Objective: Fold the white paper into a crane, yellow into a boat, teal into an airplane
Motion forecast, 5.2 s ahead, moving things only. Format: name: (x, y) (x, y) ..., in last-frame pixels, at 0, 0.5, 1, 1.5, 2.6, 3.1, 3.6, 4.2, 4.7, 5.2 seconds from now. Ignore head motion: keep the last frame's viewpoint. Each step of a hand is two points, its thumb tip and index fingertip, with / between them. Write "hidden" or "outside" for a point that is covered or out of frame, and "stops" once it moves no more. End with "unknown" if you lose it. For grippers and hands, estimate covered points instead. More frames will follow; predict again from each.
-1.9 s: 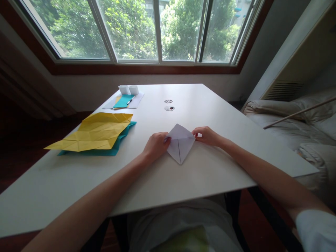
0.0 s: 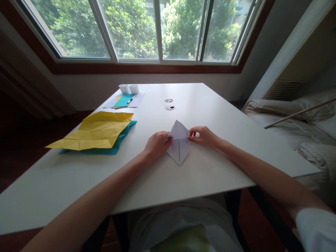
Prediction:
left hand: (170, 138)/(171, 141) (171, 139)/(171, 141) (175, 138)/(173, 137) (168, 135)/(169, 137) (176, 130)/(172, 134) (172, 132)/(168, 133) (173, 129)/(168, 133) (168, 124)/(166, 130) (173, 130)/(172, 137) (175, 143)/(178, 142)
right hand: (189, 138)/(188, 137) (188, 140)/(189, 139) (186, 139)/(189, 139) (186, 135)/(189, 139) (186, 135)/(189, 139) (184, 137)/(188, 141) (184, 138)/(188, 142) (186, 136)/(189, 141) (187, 136)/(190, 140) (187, 137)/(184, 127)

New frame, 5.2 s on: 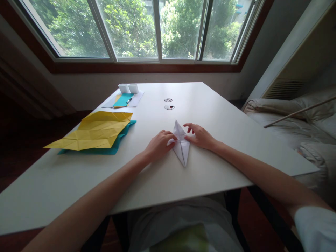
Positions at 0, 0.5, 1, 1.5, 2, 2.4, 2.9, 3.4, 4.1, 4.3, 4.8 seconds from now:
white origami paper: (181, 143) (182, 147) (183, 150) (184, 150) (183, 150) (183, 150) (181, 143) stops
left hand: (174, 142)/(177, 142) (176, 147)/(178, 144) (175, 144)/(179, 139) (175, 145)/(179, 139) (177, 143)/(180, 141) (182, 159)/(180, 138) (183, 156)/(178, 139) (179, 146)/(178, 142) (176, 150)/(178, 147) stops
right hand: (186, 137)/(183, 127) (186, 143)/(181, 139) (186, 138)/(181, 138) (184, 137)/(178, 131) (185, 140)/(182, 140) (186, 154)/(180, 138) (187, 156)/(181, 140) (187, 145)/(182, 142) (190, 140)/(184, 142) (188, 143)/(184, 143) (189, 144)/(182, 146)

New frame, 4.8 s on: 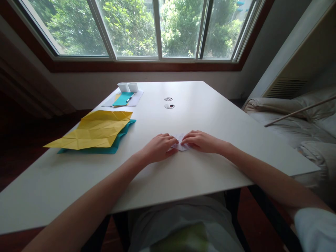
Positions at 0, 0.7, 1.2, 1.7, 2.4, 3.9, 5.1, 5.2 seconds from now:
left hand: (176, 150)/(179, 146) (178, 150)/(178, 147) (177, 143)/(176, 145) (174, 144)/(179, 146) (172, 146)/(179, 148) (172, 138)/(177, 140) (178, 143)/(176, 140) (178, 143)/(176, 141)
right hand: (189, 144)/(181, 145) (187, 147)/(184, 146) (186, 141)/(182, 140) (185, 143)/(183, 145) (189, 144)/(184, 143) (188, 137)/(183, 140) (185, 142)/(186, 139) (184, 142)/(186, 139)

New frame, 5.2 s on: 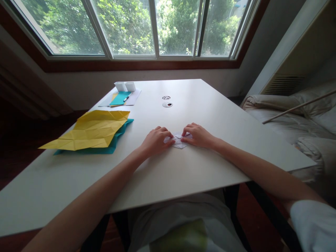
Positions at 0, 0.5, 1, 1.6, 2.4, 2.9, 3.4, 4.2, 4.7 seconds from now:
white origami paper: (178, 141) (180, 141) (181, 143) (176, 134) (176, 139) (176, 140) (175, 137) stops
left hand: (175, 141)/(173, 139) (174, 141)/(174, 137) (177, 146)/(170, 137) (170, 135)/(170, 136) (167, 143)/(175, 139) (172, 148)/(175, 143) (171, 140)/(172, 142) (167, 142)/(173, 143) (161, 144)/(167, 145)
right hand: (181, 140)/(184, 137) (182, 136)/(182, 134) (183, 141)/(184, 135) (182, 133)/(180, 134) (185, 143)/(180, 144) (185, 145)/(180, 143) (182, 138)/(179, 138) (184, 138)/(179, 139) (188, 138)/(181, 139)

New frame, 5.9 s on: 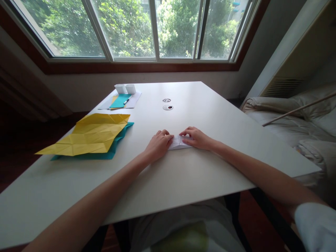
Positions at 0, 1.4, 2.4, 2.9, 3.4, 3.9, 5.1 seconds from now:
left hand: (172, 140)/(175, 138) (167, 144)/(173, 143) (172, 148)/(174, 150) (172, 147)/(175, 148) (172, 140)/(174, 142) (172, 139)/(176, 140) unknown
right hand: (183, 140)/(179, 136) (187, 141)/(183, 142) (187, 148)/(184, 148) (187, 146)/(184, 147) (184, 141)/(182, 142) (183, 138)/(179, 138) (195, 147)/(191, 143)

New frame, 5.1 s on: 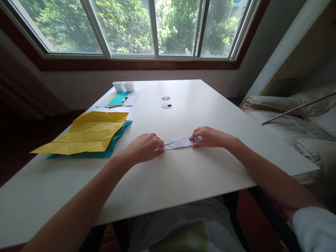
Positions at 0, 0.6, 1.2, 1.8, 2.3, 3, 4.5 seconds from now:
right hand: (194, 147)/(190, 142) (192, 140)/(189, 141) (190, 136)/(185, 133) (191, 140)/(184, 143) (187, 146)/(183, 142) (187, 147)/(183, 142) (184, 146)/(179, 141)

